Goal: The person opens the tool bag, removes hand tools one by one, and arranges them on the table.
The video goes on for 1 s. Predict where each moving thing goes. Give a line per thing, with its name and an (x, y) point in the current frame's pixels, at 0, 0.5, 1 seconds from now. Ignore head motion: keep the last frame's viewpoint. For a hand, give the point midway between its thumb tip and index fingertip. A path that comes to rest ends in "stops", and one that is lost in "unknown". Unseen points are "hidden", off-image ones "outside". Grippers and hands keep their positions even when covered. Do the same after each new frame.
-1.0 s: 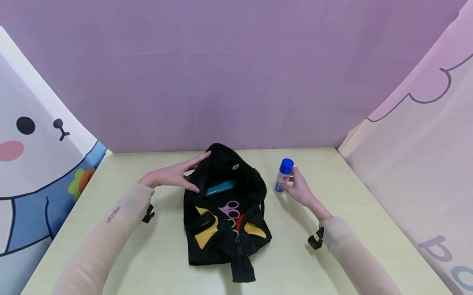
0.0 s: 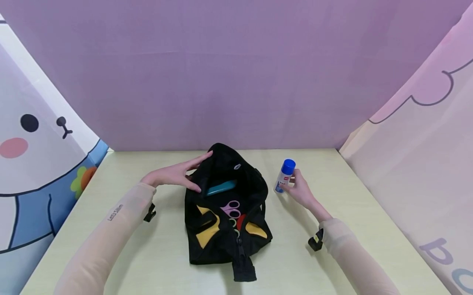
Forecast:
right hand: (283, 178) (288, 173) (296, 161)

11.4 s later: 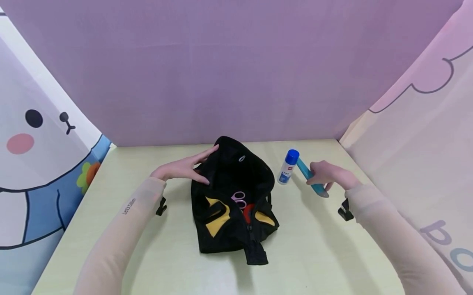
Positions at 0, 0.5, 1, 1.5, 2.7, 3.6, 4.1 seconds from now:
teal utility knife: (311, 178) (308, 185) (305, 188) (304, 191) stops
right hand: (308, 181) (305, 188) (302, 192) (301, 194) (300, 195) (312, 162) (290, 140)

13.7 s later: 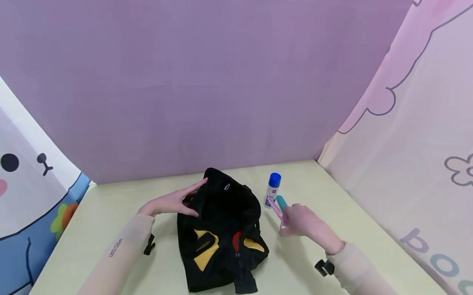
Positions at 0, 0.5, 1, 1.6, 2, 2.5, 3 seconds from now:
pink scissors: (279, 214) (281, 224) (279, 226) (280, 227) stops
right hand: (285, 229) (282, 240) (280, 243) (283, 245) (281, 245) (281, 216) unknown

